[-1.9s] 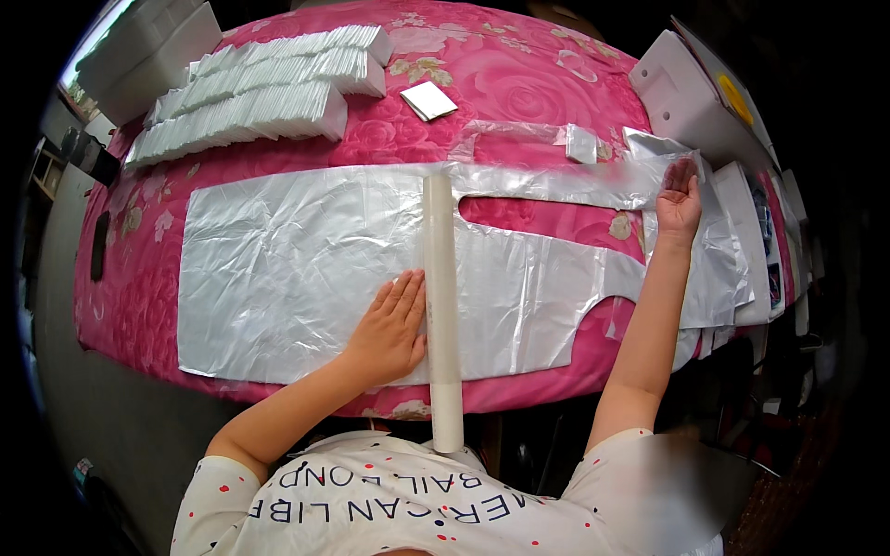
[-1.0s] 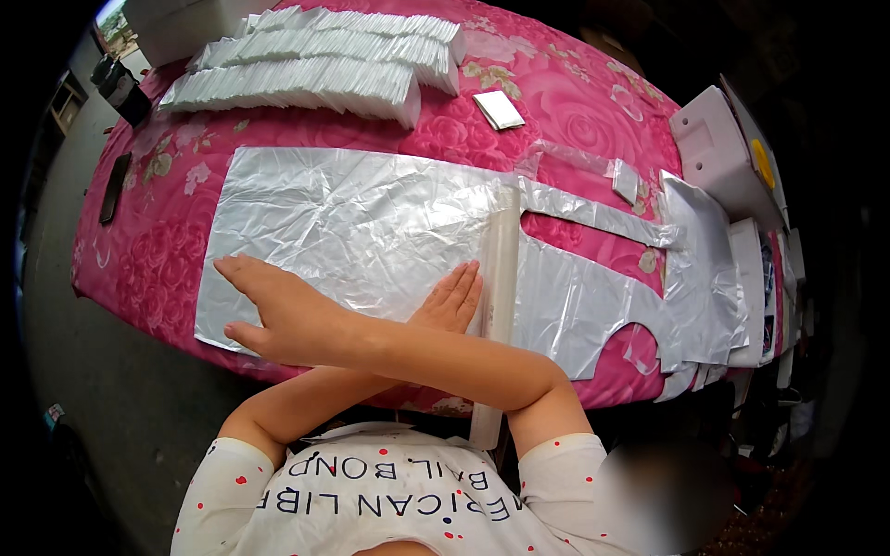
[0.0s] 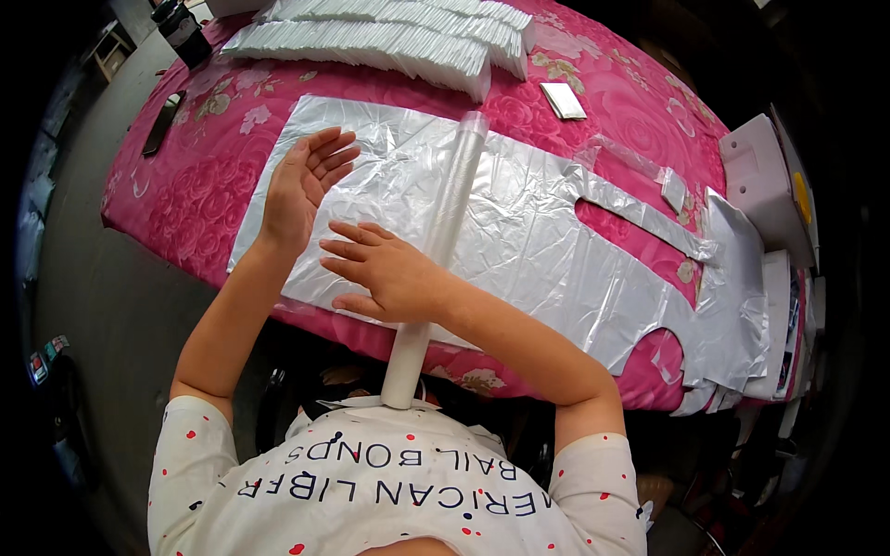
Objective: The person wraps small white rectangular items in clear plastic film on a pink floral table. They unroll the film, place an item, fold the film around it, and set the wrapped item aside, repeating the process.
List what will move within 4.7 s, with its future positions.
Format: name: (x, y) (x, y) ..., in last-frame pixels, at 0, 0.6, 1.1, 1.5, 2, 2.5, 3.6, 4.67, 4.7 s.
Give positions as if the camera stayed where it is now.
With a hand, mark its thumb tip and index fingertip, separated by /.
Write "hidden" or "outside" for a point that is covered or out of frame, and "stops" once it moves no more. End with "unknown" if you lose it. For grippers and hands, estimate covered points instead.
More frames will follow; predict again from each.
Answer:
cream plastic rolling tube: (437, 257) (334, 242) (280, 207) (280, 223) (357, 218) (416, 257) (402, 315) (349, 369) (350, 371)
thin translucent plastic apron: (424, 229) (336, 211) (277, 185) (283, 188) (367, 168) (440, 221) (443, 277) (555, 262) (556, 262)
left hand: (298, 141)/(336, 131) (221, 308)/(242, 289) (282, 317)/(228, 271) (278, 324)/(274, 296) (353, 338)/(359, 328) (394, 368)/(386, 296) (357, 369)/(360, 369) (288, 412)/(303, 400) (284, 412)/(299, 400)
right hand: (349, 302)/(341, 259) (315, 247)/(297, 203) (264, 207)/(263, 177) (261, 188)/(294, 138) (338, 162)/(356, 149) (419, 202)/(426, 197) (530, 191)/(527, 197) (633, 207)/(629, 212) (632, 205)/(629, 210)

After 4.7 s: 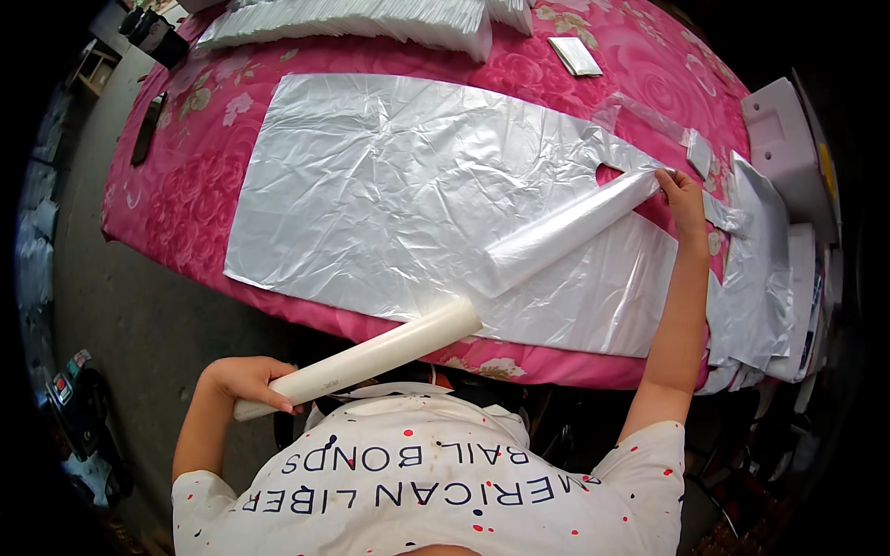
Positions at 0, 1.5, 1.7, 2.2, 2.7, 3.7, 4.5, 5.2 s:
cream plastic rolling tube: (362, 361) (608, 204) (557, 231) (506, 152) stops
thin translucent plastic apron: (573, 229) (479, 231) (476, 236) (475, 247) (465, 292) (485, 233) (476, 281) (467, 236)
left hand: (297, 413)/(312, 396) (447, 385)/(479, 323) (441, 369)/(478, 328) (448, 366)/(486, 344) (424, 359)/(452, 342) (471, 307)/(474, 240) (439, 303)/(469, 281) (452, 256)/(431, 204)
right hand: (653, 167)/(650, 172) (610, 237)/(621, 201) (582, 270)/(586, 229) (533, 173)/(524, 136) (487, 323)/(461, 289) (489, 250)/(501, 248) (498, 286)/(482, 269) (493, 243)/(498, 257)

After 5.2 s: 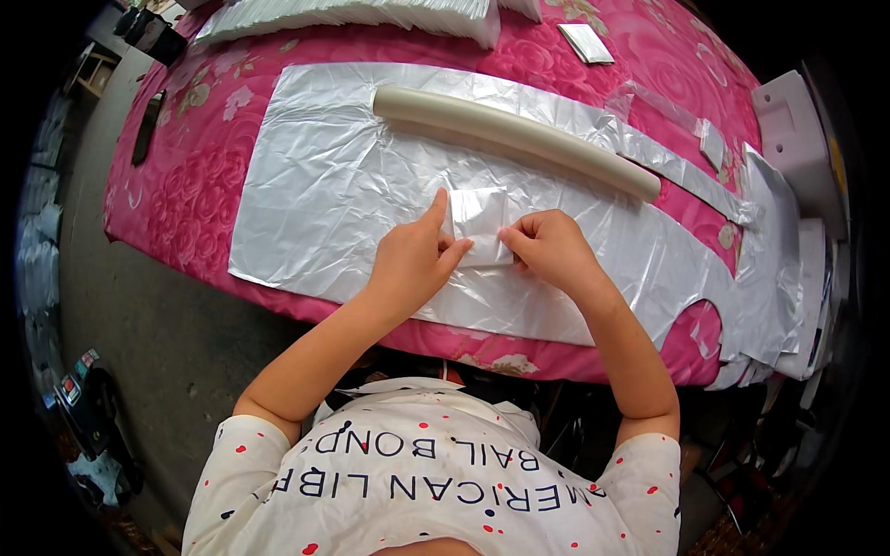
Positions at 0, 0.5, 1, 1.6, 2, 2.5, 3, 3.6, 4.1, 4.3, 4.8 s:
cream plastic rolling tube: (520, 135) (520, 135) (520, 135) (520, 135) (520, 135) (520, 135) (529, 227) (571, 258) stops
thin translucent plastic apron: (480, 229) (489, 234) (479, 229) (371, 332) (564, 38) (581, 37) (591, 40) stops
thin translucent plastic apron: (427, 192) (427, 192) (427, 192) (427, 192) (427, 192) (427, 192) (427, 192) (427, 192) (579, 228) (571, 227) (544, 219)
left hand: (464, 250)/(442, 195) (510, 276)/(488, 196) (481, 286)/(458, 212) (375, 363)/(380, 356) (387, 343)/(389, 305) (396, 327)/(401, 294) (521, 315)/(542, 248) (571, 346)/(578, 300) (575, 343)/(577, 300) (573, 343)/(576, 299) (599, 338)/(610, 287)
right hand: (506, 235)/(511, 250) (505, 240)/(508, 250) (487, 256)/(497, 217) (369, 353)/(359, 325) (577, 52)/(576, 48) (579, 69)/(590, 53) (556, 322)/(572, 273) (723, 320)/(732, 312) (726, 325)/(729, 327) (716, 321)/(722, 322) (691, 296)/(692, 287)

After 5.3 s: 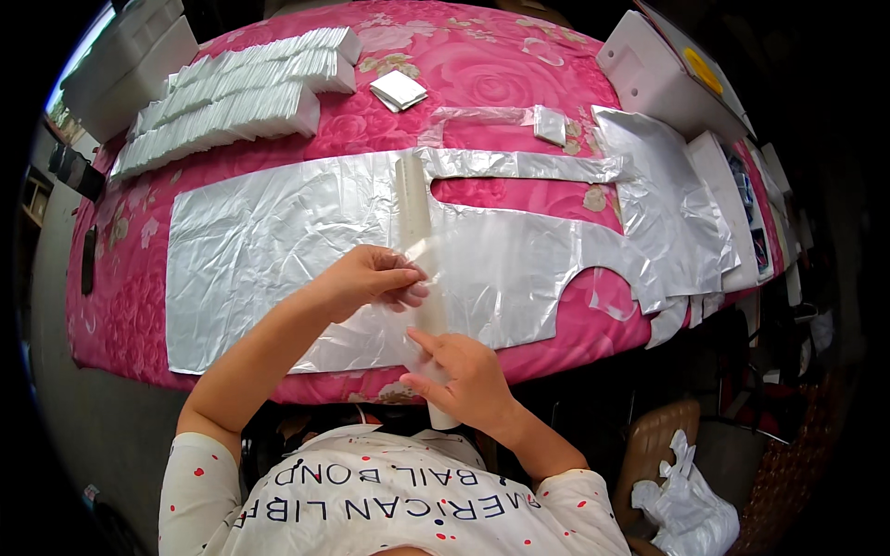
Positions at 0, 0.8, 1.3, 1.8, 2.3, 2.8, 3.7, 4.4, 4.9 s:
thin translucent plastic apron: (403, 261) (373, 269) (377, 269) (368, 275) (361, 274) (349, 272) (351, 270) (345, 262) (362, 254)
left hand: (410, 272)/(417, 278) (308, 287)/(317, 282) (312, 291)/(320, 288) (276, 290)/(285, 287) (218, 301)/(225, 296) (204, 274)/(203, 248) (404, 318)/(400, 269) unknown
right hand: (407, 375)/(413, 331) (493, 235)/(497, 206) (527, 212)/(547, 181) (479, 268)/(496, 242) (480, 275)/(491, 251) (414, 394)/(446, 379) (426, 183)/(425, 222) (624, 148)/(618, 133) (214, 267)/(211, 247)

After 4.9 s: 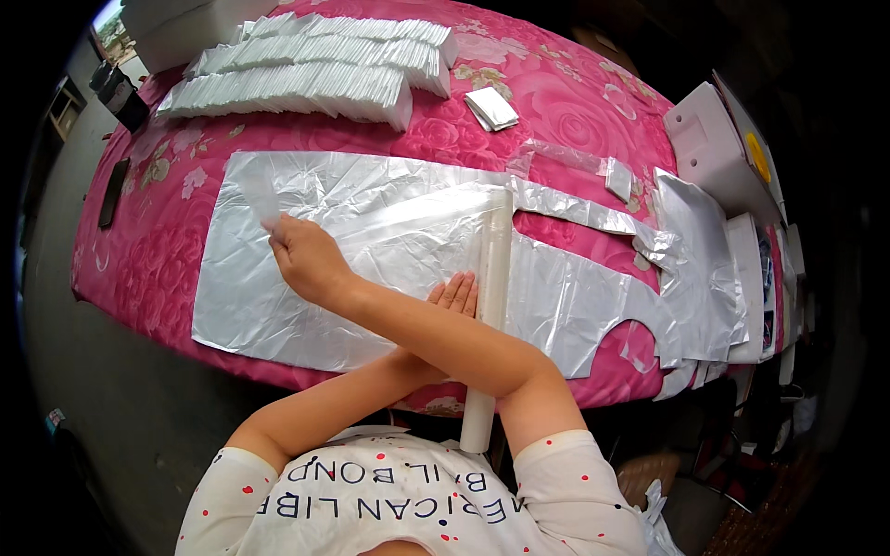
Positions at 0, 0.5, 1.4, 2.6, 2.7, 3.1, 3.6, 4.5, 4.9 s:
cream plastic rolling tube: (491, 314) (488, 320) (287, 292) (326, 281) (344, 286) (364, 290) (349, 365) (329, 430) (402, 324)
thin translucent plastic apron: (400, 253) (382, 268) (277, 266) (325, 233) (348, 245) (377, 251) (379, 320) (497, 257) (416, 274)
left hand: (473, 333)/(473, 287) (435, 335)/(455, 290) (211, 369)/(207, 339) (316, 412)/(330, 389) (324, 416)/(338, 395) (340, 382)/(350, 366) (326, 421)/(327, 422) (270, 469)/(281, 452) (367, 358)/(370, 311)
right hand: (272, 242)/(270, 219) (460, 331)/(462, 286) (303, 300)/(276, 260) (296, 240)/(307, 218) (324, 239)/(329, 223) (343, 267)/(352, 249) (449, 208)/(446, 212) (564, 193)/(561, 200) (454, 188)/(456, 194)

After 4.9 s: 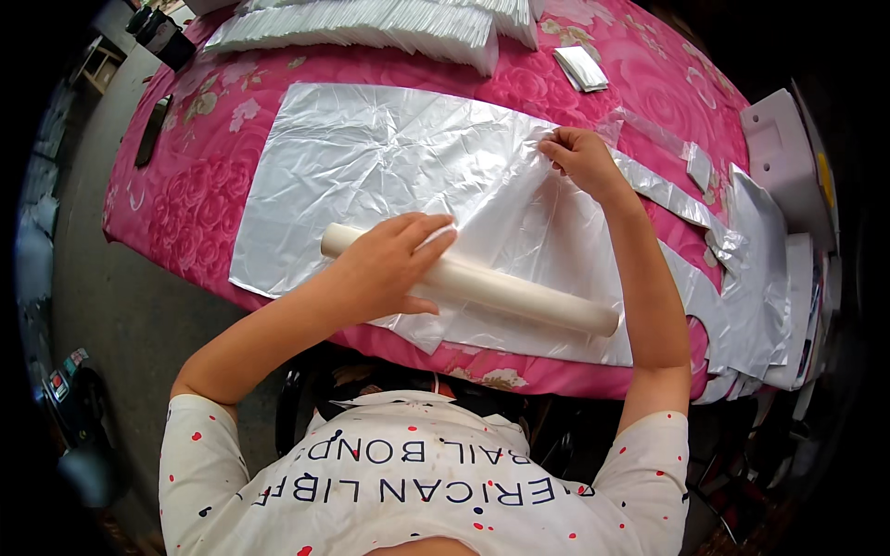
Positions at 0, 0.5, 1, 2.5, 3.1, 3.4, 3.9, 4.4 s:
cream plastic rolling tube: (470, 282) (466, 280) (618, 220) (497, 191) stops
thin translucent plastic apron: (489, 231) (476, 239) (473, 252) (466, 299) (483, 244) (480, 246) (483, 249) (470, 318)
left hand: (430, 317)/(441, 264) (448, 398)/(469, 326) (449, 403)/(476, 342) (437, 341)/(460, 302) (473, 323)/(475, 257) (469, 311)/(472, 250) (449, 290)/(472, 261) (431, 343)/(462, 325)
right hand: (541, 144)/(542, 152) (522, 190)/(530, 162) (617, 242)/(629, 207) (489, 321)/(477, 303) (489, 262)/(496, 271) (490, 281)/(494, 244) (505, 271)/(495, 245) (493, 340)/(482, 325)

